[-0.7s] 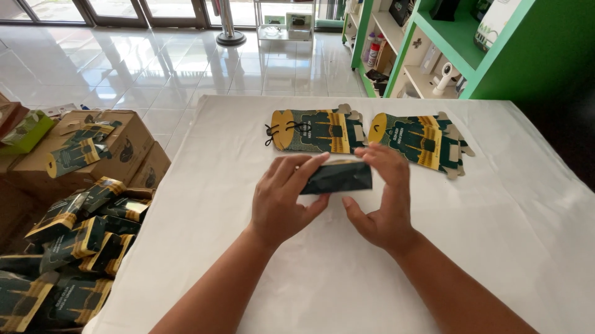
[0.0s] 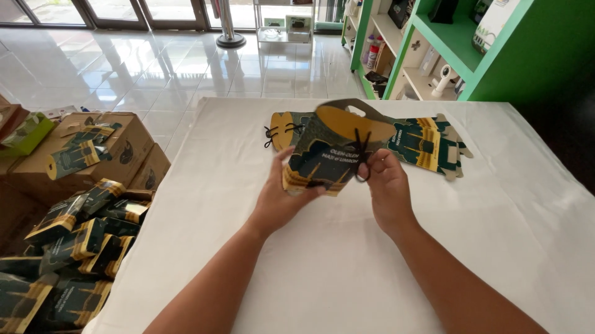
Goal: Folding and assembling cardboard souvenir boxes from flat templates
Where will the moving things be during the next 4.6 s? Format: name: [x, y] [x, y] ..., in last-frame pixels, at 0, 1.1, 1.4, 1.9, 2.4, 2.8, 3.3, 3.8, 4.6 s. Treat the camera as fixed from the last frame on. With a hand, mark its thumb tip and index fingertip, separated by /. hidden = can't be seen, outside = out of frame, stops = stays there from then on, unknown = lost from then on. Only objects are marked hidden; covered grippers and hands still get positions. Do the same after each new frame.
green and gold cardboard souvenir box with cord handle: [335, 150] [317, 183] [328, 184] [328, 185] [327, 185] [330, 185] [332, 185] [333, 186] [324, 165]
left hand: [332, 193]/[301, 148] [331, 211]/[305, 154] [337, 211]/[307, 156] [327, 210]/[307, 158] [327, 210]/[307, 157] [338, 204]/[320, 169] [313, 184]/[316, 165] [315, 181]/[314, 166] [342, 207]/[317, 154]
right hand: [366, 166]/[370, 159] [338, 183]/[328, 175] [345, 180]/[337, 165] [363, 129]/[359, 116] [352, 142]/[340, 141] [357, 186]/[354, 166] [358, 185]/[353, 162] [362, 186]/[362, 162] [336, 197]/[339, 173]

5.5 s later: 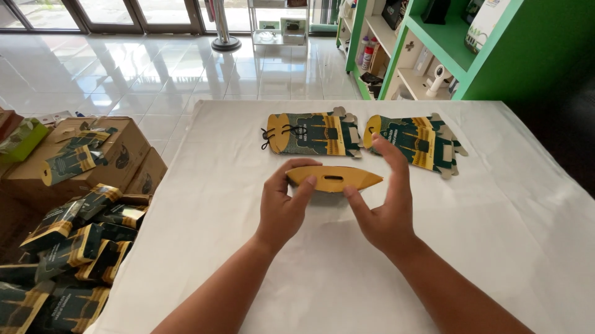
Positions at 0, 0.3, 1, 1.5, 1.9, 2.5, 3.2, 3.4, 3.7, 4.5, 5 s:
green and gold cardboard souvenir box with cord handle: [333, 182] [334, 186] [336, 192] [340, 187] [337, 190] [335, 192] [342, 192] [330, 185] [324, 180] [324, 178] [332, 174]
left hand: [312, 177]/[319, 166] [305, 176]/[322, 172] [314, 173]/[320, 183] [337, 202]/[329, 174] [339, 205]/[332, 178] [338, 206]/[336, 186] [338, 208]/[336, 188] [332, 197]/[319, 167] [320, 182]/[299, 152] [340, 197]/[312, 151] [312, 172]/[324, 174]
right hand: [350, 184]/[373, 144] [361, 178]/[346, 166] [362, 174]/[342, 175] [366, 169]/[345, 167] [347, 191]/[348, 177] [338, 189]/[338, 189] [380, 197]/[385, 192] [352, 212]/[371, 191] [335, 196]/[384, 137] [331, 201]/[338, 159] [341, 180]/[346, 168]

